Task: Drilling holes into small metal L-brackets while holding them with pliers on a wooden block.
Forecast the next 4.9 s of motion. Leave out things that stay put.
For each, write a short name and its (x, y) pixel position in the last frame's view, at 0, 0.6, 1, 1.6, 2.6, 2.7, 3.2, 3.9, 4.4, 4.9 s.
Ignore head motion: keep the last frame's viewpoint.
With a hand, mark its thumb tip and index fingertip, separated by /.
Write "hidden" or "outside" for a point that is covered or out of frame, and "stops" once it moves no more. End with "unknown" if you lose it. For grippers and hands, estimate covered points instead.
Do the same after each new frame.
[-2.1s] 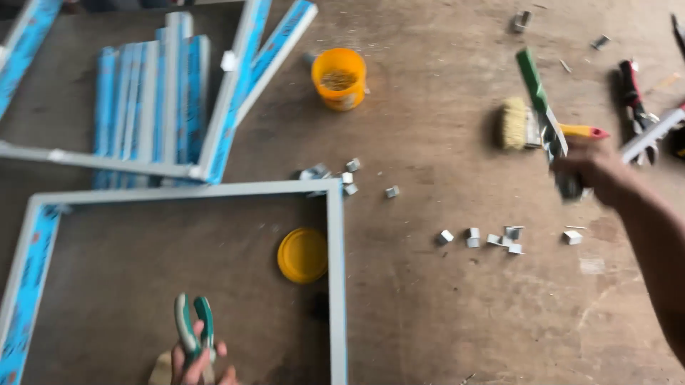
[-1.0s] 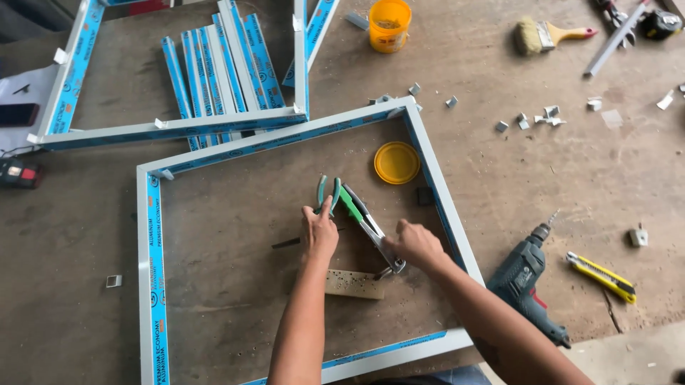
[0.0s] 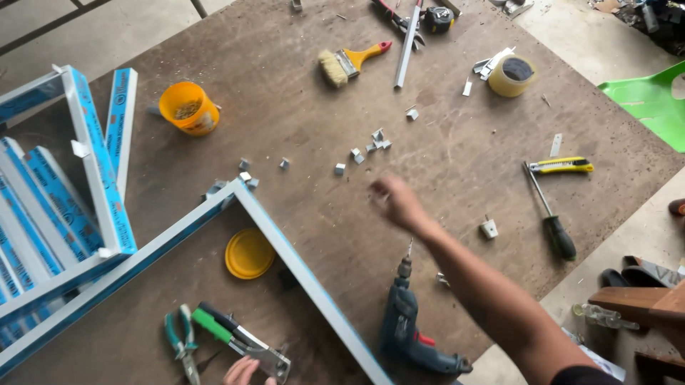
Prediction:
bunch of small metal L-brackets: (367, 149) (367, 149) (367, 149) (367, 149) (367, 149) (367, 149) (347, 165) (341, 174) (354, 181) (358, 179)
nested stack of metal L-brackets: (491, 64) (491, 64) (486, 83) (455, 138) hidden hidden hidden hidden hidden hidden
small metal L-bracket: (285, 164) (285, 164) (285, 164) (285, 164) (259, 187) stops
left hand: (271, 373)/(256, 360) (309, 192)/(297, 183) (310, 185)/(297, 179) (297, 173)/(285, 168) (308, 167)/(306, 161) (323, 165)/(321, 157) (337, 175)/(336, 170) (336, 165)/(331, 152) (311, 206)/(306, 196) outside/(289, 374)
right hand: (374, 196)/(372, 190) (445, 83)/(462, 64) (466, 61)/(475, 44) (456, 70)/(463, 64) (412, 139)/(418, 114) (397, 146)/(402, 114) (350, 194)/(338, 158) (345, 200)/(331, 170) (342, 188)/(342, 180) (351, 187)/(347, 174)

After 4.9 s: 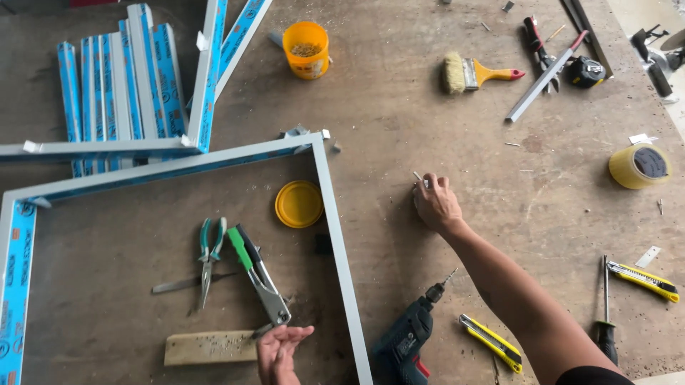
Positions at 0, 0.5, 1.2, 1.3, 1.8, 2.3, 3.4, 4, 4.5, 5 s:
teal-handled long-nose pliers: (208, 258) (208, 258) (208, 258) (208, 258) (208, 258) (206, 259) outside outside outside outside
bunch of small metal L-brackets: (425, 190) (443, 198) (148, 316) (143, 323) (148, 317) stops
left hand: (284, 349)/(284, 331) outside/(175, 378) outside outside outside outside outside outside outside outside
right hand: (416, 194)/(419, 181) (439, 181)/(434, 183) (121, 309)/(136, 308) (114, 326)/(128, 319) (280, 290)/(286, 276) (165, 300)/(190, 296) (145, 332)/(145, 330) (156, 300)/(155, 306) outside outside

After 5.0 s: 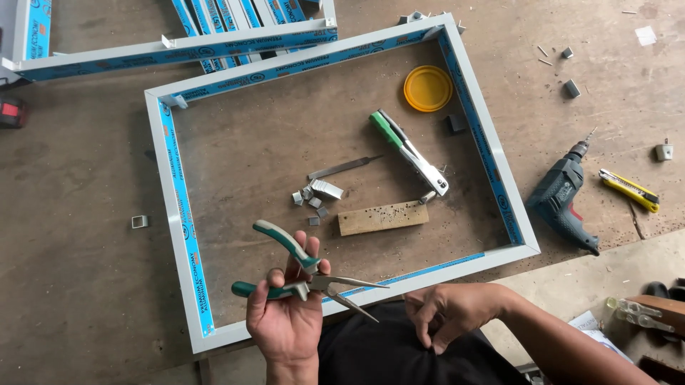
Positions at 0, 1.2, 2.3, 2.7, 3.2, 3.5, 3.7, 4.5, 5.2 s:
teal-handled long-nose pliers: (310, 280) (274, 271) (265, 294) (311, 287) (312, 272) (322, 254) (325, 254) (319, 259) (316, 239)
dark blue electric drill: (559, 195) (559, 195) (559, 195) (559, 195) (559, 195) (559, 195) (559, 195) (556, 183) (633, 236)
small metal L-bracket: hidden (359, 251) hidden hidden (366, 242) (363, 222) stops
left hand: (265, 283)/(276, 287) (237, 287)/(235, 269) (257, 302)/(256, 302) (229, 333)/(191, 326) (313, 285)/(298, 264) (319, 264)/(310, 259) (321, 266)/(313, 255) (318, 272)/(308, 257) (303, 247)/(305, 237)
right hand: (436, 359)/(428, 350) (363, 247)/(364, 246) (279, 284)/(284, 279) (314, 278)/(311, 276) (310, 261)/(312, 263) (495, 199)/(515, 169) (549, 215)/(591, 185) (538, 213)/(578, 165) (635, 270)/(658, 228)

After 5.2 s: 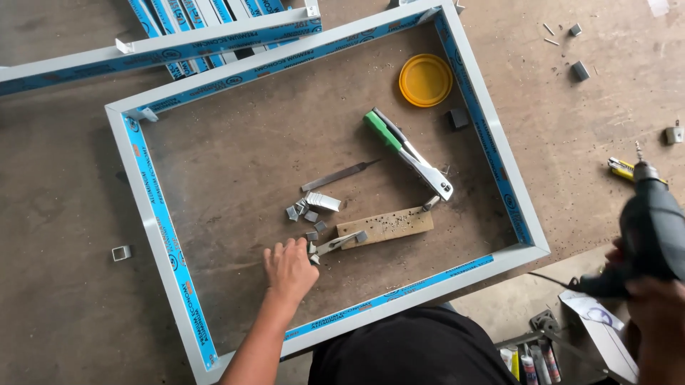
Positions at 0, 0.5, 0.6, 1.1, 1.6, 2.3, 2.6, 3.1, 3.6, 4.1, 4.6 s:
teal-handled long-nose pliers: (315, 252) (318, 265) (318, 266) (319, 271) (322, 276) (326, 283) (327, 285) (334, 286) (331, 286) (330, 286) (337, 285)
dark blue electric drill: (649, 235) (425, 283) (408, 277) (390, 272) (395, 269) (386, 262) (389, 260) (390, 265) (395, 261) (400, 260) (403, 260)
left hand: (302, 265)/(302, 252) (308, 282)/(303, 272) (309, 282)/(303, 272) (313, 284)/(305, 267) (314, 289)/(308, 279) (328, 292)/(315, 289) (329, 295)/(315, 290) (344, 297)/(326, 303) (337, 294)/(322, 292) (338, 298)/(326, 303) (334, 284)/(351, 286)
right hand: (652, 273)/(676, 227) (436, 345)/(430, 266) (418, 335)/(414, 261) (403, 329)/(398, 262) (419, 326)/(402, 257) (414, 320)/(393, 253) (414, 317)/(395, 254) (415, 322)/(395, 254) (417, 315)/(398, 254) stops

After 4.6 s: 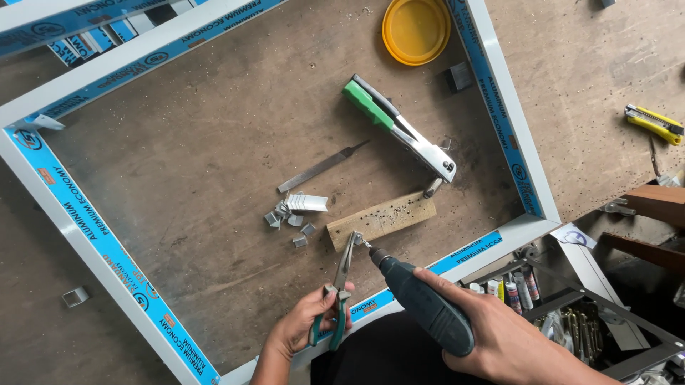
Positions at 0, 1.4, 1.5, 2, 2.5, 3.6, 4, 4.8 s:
teal-handled long-nose pliers: (337, 291) (354, 287) stops
dark blue electric drill: (426, 305) (418, 302) (418, 303) (416, 303) (410, 309) (403, 301) (401, 287) (394, 285)
left hand: (334, 293)/(353, 288) (350, 286)/(368, 287) (350, 287)/(368, 287) (351, 286)/(368, 288) (352, 286)/(369, 288) (354, 286)/(370, 287) stops
right hand: (449, 351)/(412, 267) (437, 350)/(405, 262) (436, 349)/(405, 265) (433, 352)/(405, 264) (430, 361)/(398, 267) (421, 348)/(388, 259) (426, 336)/(387, 247) (422, 334)/(375, 248)

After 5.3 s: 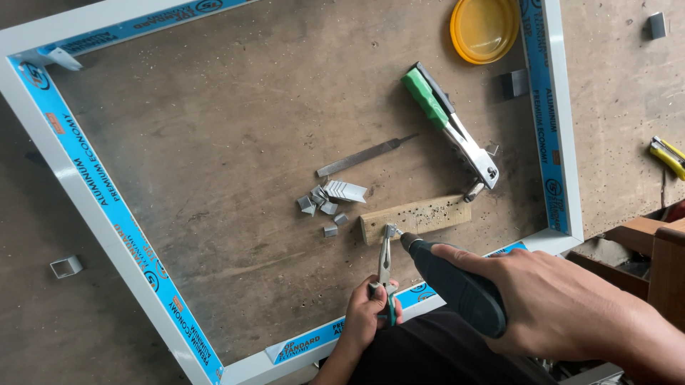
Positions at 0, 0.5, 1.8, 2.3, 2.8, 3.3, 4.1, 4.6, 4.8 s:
dark blue electric drill: (458, 287) (457, 290) (518, 299) (510, 302) (481, 307) (470, 308) (463, 310) (455, 303) (451, 302)
right hand: (481, 329)/(434, 244) (496, 339)/(434, 250) (574, 360)/(491, 254) (542, 368)/(485, 265) (507, 366)/(460, 264) (493, 363)/(452, 263) (488, 367)/(445, 267) (472, 349)/(431, 256) (473, 349)/(426, 256)

